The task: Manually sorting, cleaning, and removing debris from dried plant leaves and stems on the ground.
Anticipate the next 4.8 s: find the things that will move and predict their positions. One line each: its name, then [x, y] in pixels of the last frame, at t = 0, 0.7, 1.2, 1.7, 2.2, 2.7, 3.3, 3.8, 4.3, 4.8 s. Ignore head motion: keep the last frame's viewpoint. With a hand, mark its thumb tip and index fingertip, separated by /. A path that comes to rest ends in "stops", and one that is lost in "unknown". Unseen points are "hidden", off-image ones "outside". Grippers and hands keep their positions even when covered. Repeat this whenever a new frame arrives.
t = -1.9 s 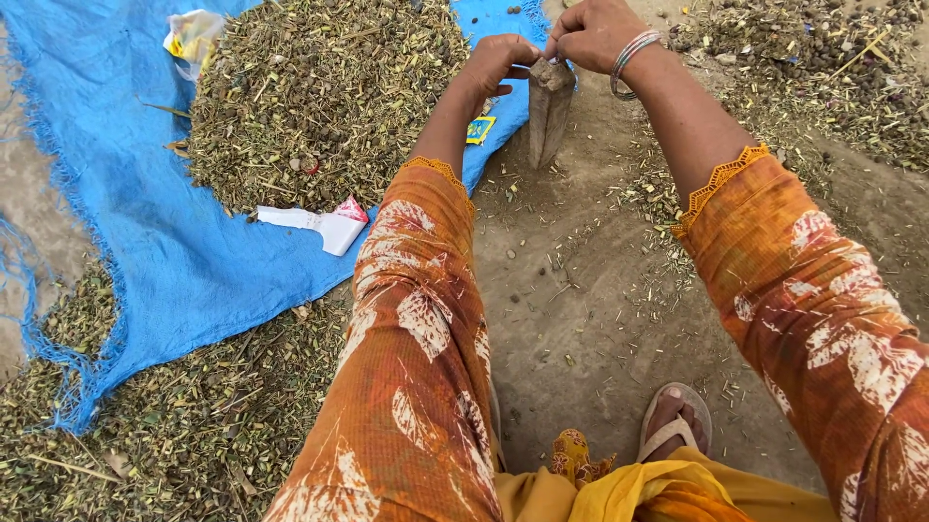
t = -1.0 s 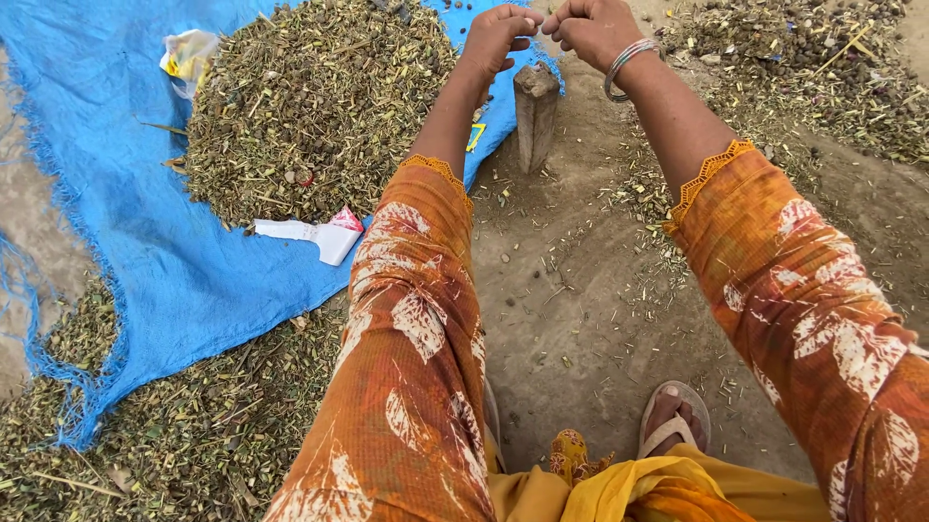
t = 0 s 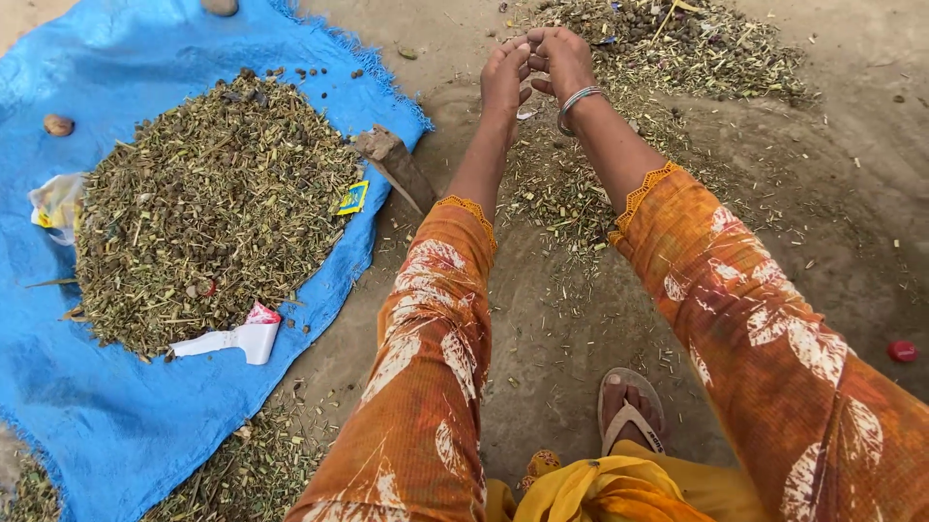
handful of dried leaves and dirt with a blue wrapper: [617, 12] [617, 12] outside outside [639, 14] [618, 16] [559, 17] [507, 37] [454, 25] [344, 55]
left hand: [524, 49]/[527, 39] [604, 15]/outside outside outside outside [592, 7]/outside outside [462, 20]/[479, 7] [408, 9]/[427, 0] [298, 44]/[315, 30]
right hand: [542, 47]/[527, 35] [654, 23]/[662, 4] outside unknown

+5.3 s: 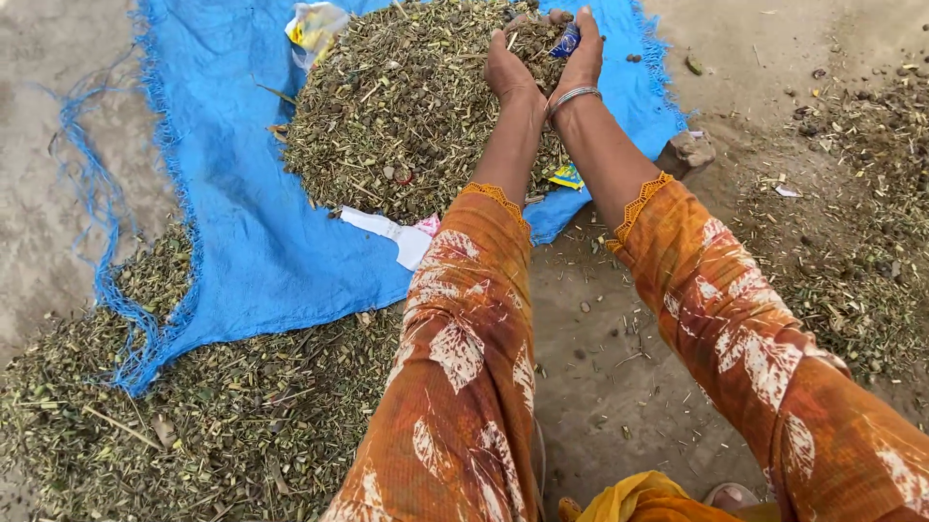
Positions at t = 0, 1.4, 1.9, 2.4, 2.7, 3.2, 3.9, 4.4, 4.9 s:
handful of dried leaves and dirt with a blue wrapper: [543, 46] hidden [408, 21] stops
small heap of dried leaf and stem bits: [856, 297] [856, 297] [856, 297] [856, 297] [856, 297] [856, 297] [835, 293] [853, 286] [843, 284]
left hand: [493, 31]/[515, 21] [480, 71]/[470, 27] [538, 34]/[534, 27] [729, 58]/[720, 62] [795, 149]/[805, 127] [847, 224]/[857, 205] [870, 205]/[880, 179] [844, 247]/[859, 233] [835, 232]/[812, 194]
right hand: [585, 8]/[561, 16] [487, 71]/[480, 39] [561, 41]/[566, 40] [746, 70]/[750, 73] [827, 153]/[812, 137] [884, 236]/[874, 214] [875, 225]/[900, 191] [875, 267]/[880, 246] [889, 249]/[918, 228]

